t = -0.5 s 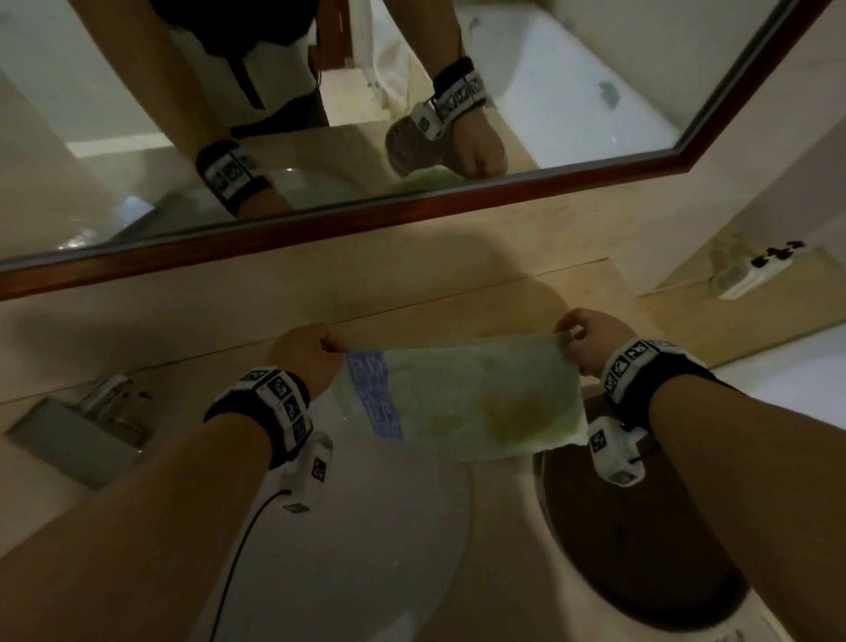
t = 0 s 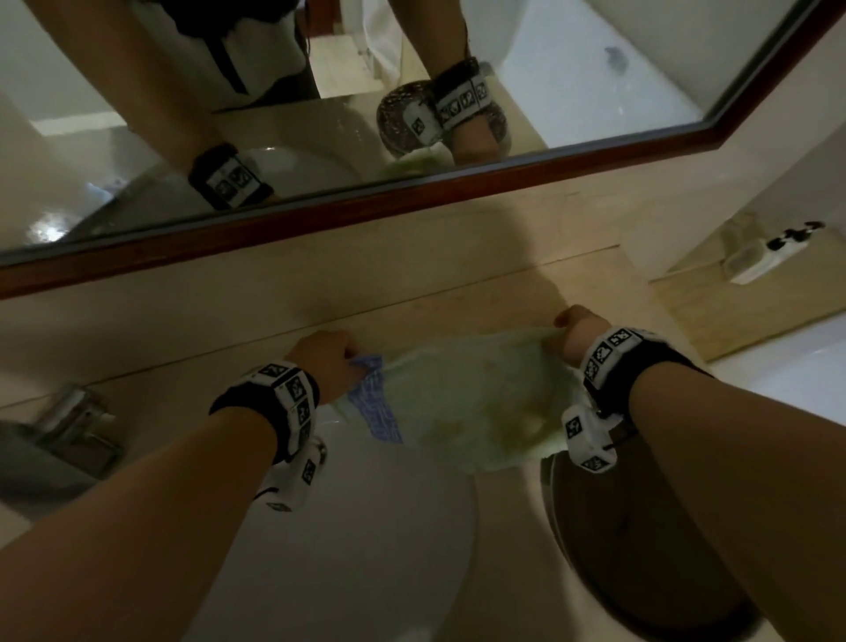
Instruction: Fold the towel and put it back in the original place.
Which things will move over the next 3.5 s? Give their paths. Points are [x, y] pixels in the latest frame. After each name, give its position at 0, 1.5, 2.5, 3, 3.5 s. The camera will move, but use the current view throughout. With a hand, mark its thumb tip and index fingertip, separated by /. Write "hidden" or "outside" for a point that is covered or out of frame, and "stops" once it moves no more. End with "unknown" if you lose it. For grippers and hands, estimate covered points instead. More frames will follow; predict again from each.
light green towel with blue stripe: [463, 400] [736, 343] [768, 460] [710, 556] [673, 533]
left hand: [369, 367]/[352, 365] [692, 241]/[713, 239] [749, 430]/[727, 394] [696, 593]/[670, 541] [637, 526]/[624, 526]
right hand: [549, 342]/[561, 326] [695, 288]/[714, 237] outside [802, 579]/[769, 580] [713, 527]/[726, 523]

